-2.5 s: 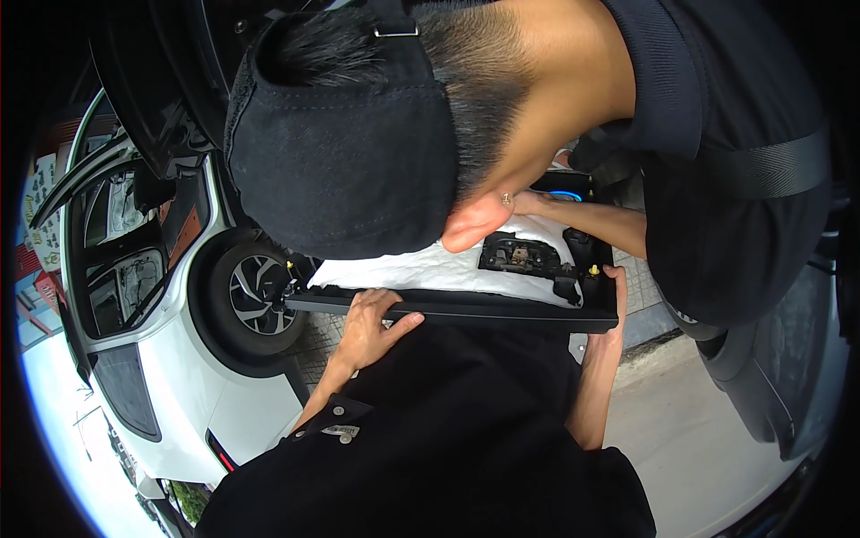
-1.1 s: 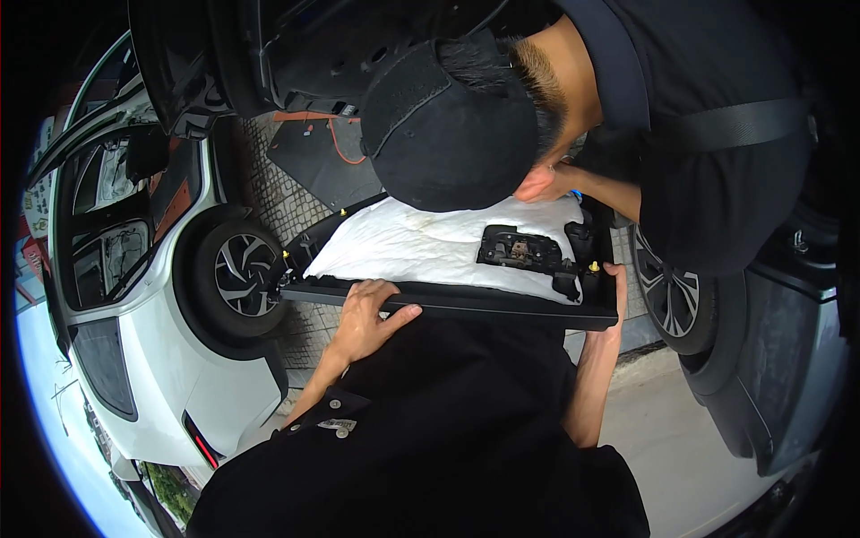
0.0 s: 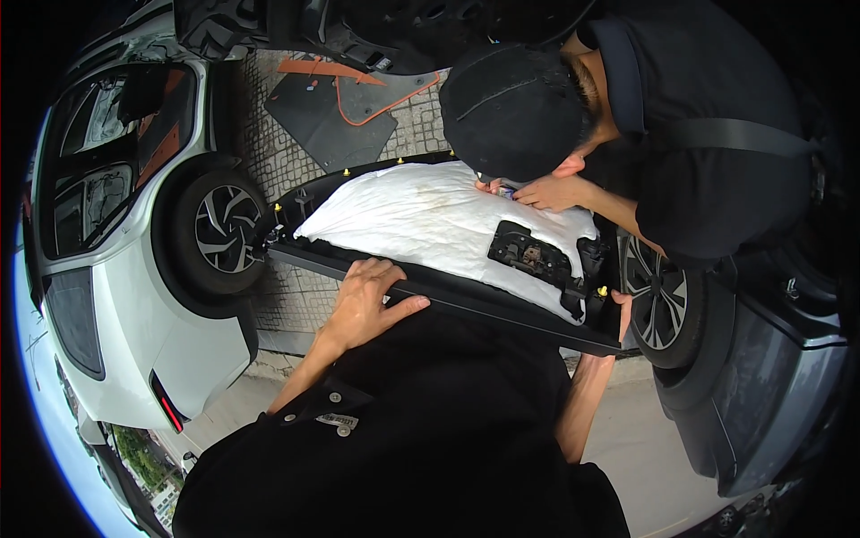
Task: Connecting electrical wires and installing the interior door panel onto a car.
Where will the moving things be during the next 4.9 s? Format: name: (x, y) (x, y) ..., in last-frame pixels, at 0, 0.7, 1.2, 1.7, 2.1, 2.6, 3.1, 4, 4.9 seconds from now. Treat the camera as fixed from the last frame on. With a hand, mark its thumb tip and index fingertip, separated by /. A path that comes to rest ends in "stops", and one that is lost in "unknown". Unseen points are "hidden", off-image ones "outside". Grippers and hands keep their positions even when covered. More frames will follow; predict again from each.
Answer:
left hand: (424, 305)/(398, 278) (425, 308)/(400, 282) (427, 306)/(401, 282) (428, 305)/(402, 279) (431, 303)/(404, 276) (428, 304)/(400, 275) (427, 297)/(403, 267) (437, 295)/(410, 265) (428, 310)/(402, 282)
right hand: (618, 288)/(608, 270) (618, 291)/(609, 274) (619, 293)/(611, 274) (617, 295)/(608, 275) (616, 298)/(606, 278) (616, 298)/(604, 278) (618, 304)/(610, 288) (614, 310)/(604, 299) (618, 299)/(606, 280)

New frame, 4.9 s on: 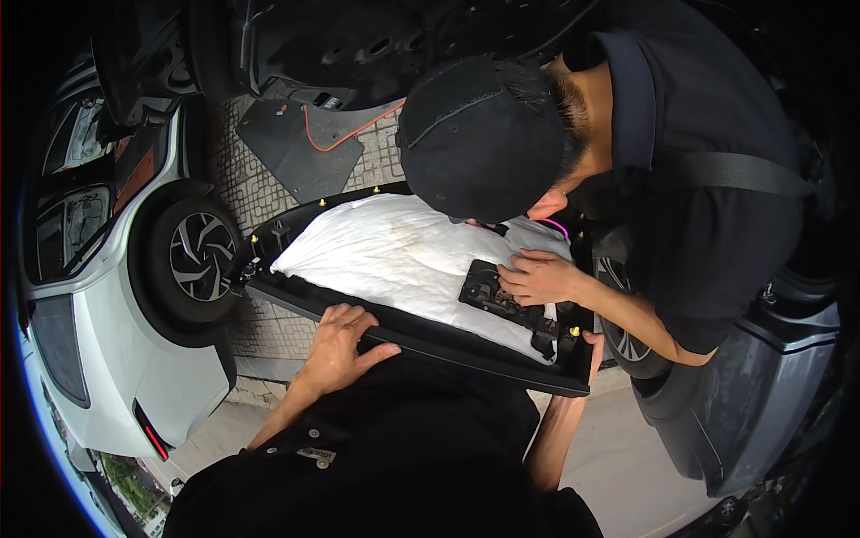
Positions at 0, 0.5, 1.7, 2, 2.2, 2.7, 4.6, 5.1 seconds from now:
right hand: (588, 332)/(576, 312) (589, 334)/(580, 320) (587, 342)/(580, 332) (553, 293)/(539, 284) (533, 259)/(523, 251) (520, 234)/(520, 224) (579, 334)/(570, 313) (580, 324)/(570, 314)

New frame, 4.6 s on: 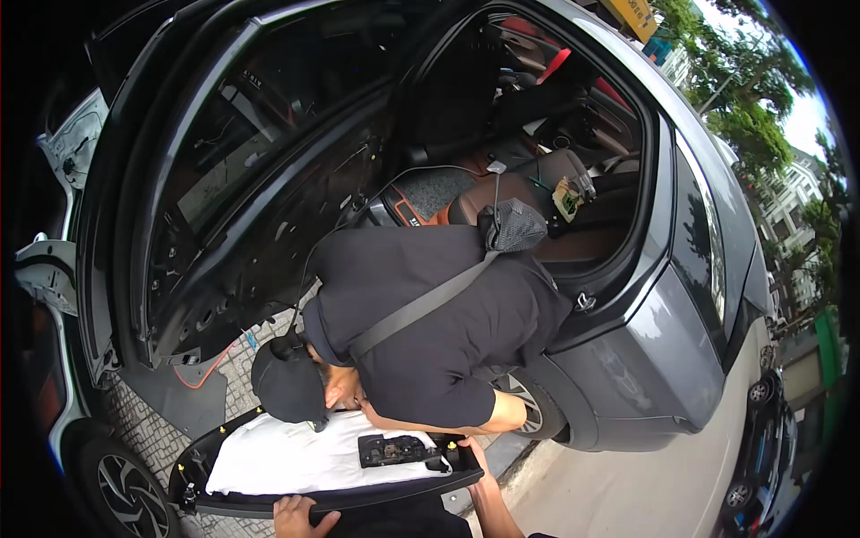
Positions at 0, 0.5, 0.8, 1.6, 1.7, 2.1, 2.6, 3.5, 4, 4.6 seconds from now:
black interior door panel with white padding: (322, 464) (317, 458) (313, 456) (304, 459) (303, 462) (300, 468) (312, 466) (317, 475) (311, 484) (303, 485)
wire with blue connector: (251, 342) (251, 342) (251, 342) (251, 342) (251, 342) (251, 342) (251, 342) (251, 342) (251, 342) (224, 412)
left hand: (337, 518)/(312, 508) (333, 512)/(306, 501) (334, 511)/(307, 498) (341, 513)/(307, 498) (342, 511)/(307, 497) (345, 511)/(306, 502) (350, 501)/(307, 492) (424, 488)/(380, 488) (439, 474)/(396, 474) (460, 470)/(423, 472)
right hand: (459, 442)/(443, 434) (456, 435)/(445, 434) (460, 432)/(449, 430) (457, 421)/(446, 418) (458, 416)/(446, 414) (475, 407)/(459, 406) (450, 385)/(435, 380) (532, 448)/(526, 450) (270, 430)/(265, 396) (206, 419)/(218, 410)

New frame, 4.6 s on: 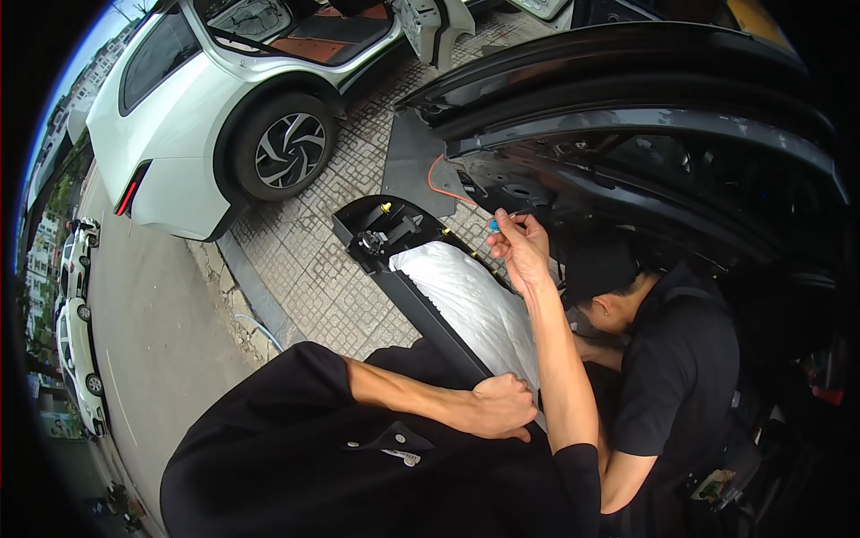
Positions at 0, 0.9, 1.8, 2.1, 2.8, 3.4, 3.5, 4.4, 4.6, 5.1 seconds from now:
black interior door panel with white padding: (460, 312) (472, 321) (486, 309) (496, 300) (588, 308) (598, 290) (605, 291) (549, 317) (558, 307) (555, 282)
wire with blue connector: (494, 226) (490, 224) (493, 209) (506, 234) (525, 230) (525, 230) (525, 230) (532, 239) (527, 212) (527, 216)
left hand: (522, 441)/(508, 412) (509, 427)/(503, 399) (531, 403)/(518, 375) (556, 392)/(532, 368) (582, 307)/(551, 292) (602, 313)/(573, 295) (611, 321)/(581, 304) (684, 355)/(679, 358) (699, 347)/(689, 354) (723, 345)/(716, 345)
right hand: (500, 213)/(506, 221) (496, 207)/(493, 216) (501, 194)/(500, 204) (510, 213)/(511, 222) (653, 324)/(663, 324) (655, 283)/(660, 315) (664, 287)/(667, 319) (521, 208)/(517, 235) (515, 185)/(513, 206) (532, 209)/(522, 216)

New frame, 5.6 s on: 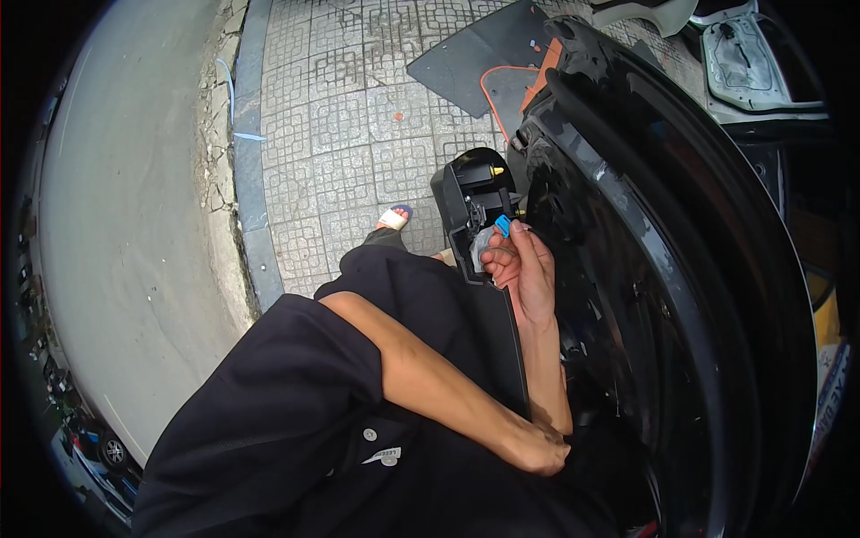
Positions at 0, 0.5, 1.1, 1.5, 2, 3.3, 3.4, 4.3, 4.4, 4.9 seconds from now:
black interior door panel with white padding: (486, 289) (496, 319) (498, 333) (503, 340) (510, 344) (520, 347) (520, 349) (522, 357) (520, 352) (537, 358)
wire with blue connector: (504, 226) (499, 229) (497, 234) (501, 236) hidden hidden hidden (510, 252) (508, 249) hidden
left hand: (540, 481)/(540, 473) (494, 205)/(489, 198) (491, 221)/(458, 211) (497, 230)/(466, 216) (499, 236)/(464, 224) (508, 242)/(471, 235) (508, 245)/(470, 240) (494, 258)/(461, 250) (489, 257)/(457, 251) (515, 259)/(479, 253)
right hand: (520, 225)/(502, 229) (514, 224)/(498, 237) (513, 224)/(498, 237) (514, 218)/(499, 235) (511, 224)/(498, 242) (515, 230)/(504, 246) (516, 230)/(504, 246) (521, 230)/(519, 252) (518, 228)/(517, 251) (516, 239)/(518, 260)

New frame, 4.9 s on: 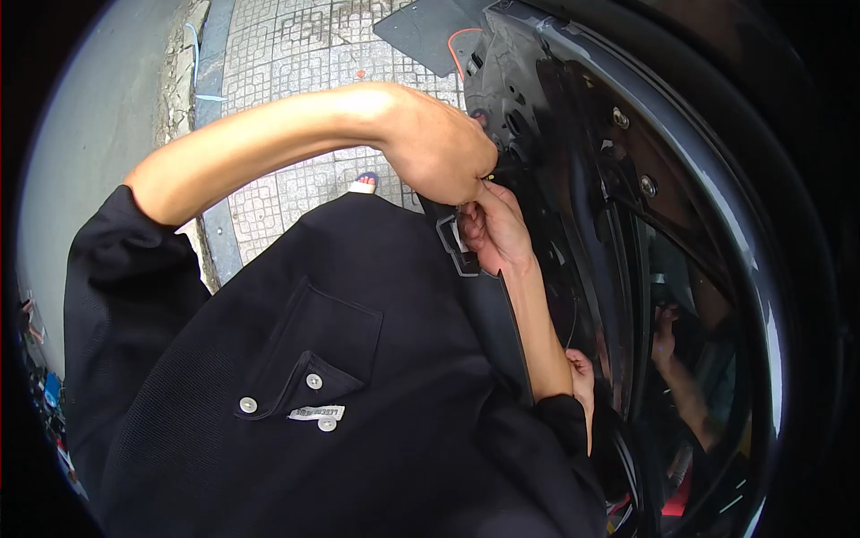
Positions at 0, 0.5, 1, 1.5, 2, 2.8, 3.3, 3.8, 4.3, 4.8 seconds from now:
black interior door panel with white padding: (490, 307) (497, 304) (498, 302) (500, 305) (499, 306) (501, 299) (465, 209) (463, 330) (547, 348) (508, 298)
left hand: (463, 185)/(422, 180) (485, 187)/(440, 185) (483, 184)/(444, 178) (483, 188)/(450, 183) (487, 187)/(473, 177) (490, 189)/(474, 182) (498, 358)/(504, 323) (464, 331)/(493, 281) (496, 284)/(519, 276) (468, 264)/(509, 270)
right hand: (467, 174)/(469, 198) (476, 182)/(469, 197) (478, 184)/(474, 191) (477, 188)/(475, 204) (476, 190)/(473, 203) (480, 190)/(468, 202) (495, 199)/(483, 202) (454, 230)/(451, 210) (542, 284)/(546, 293) (236, 277)/(242, 280)

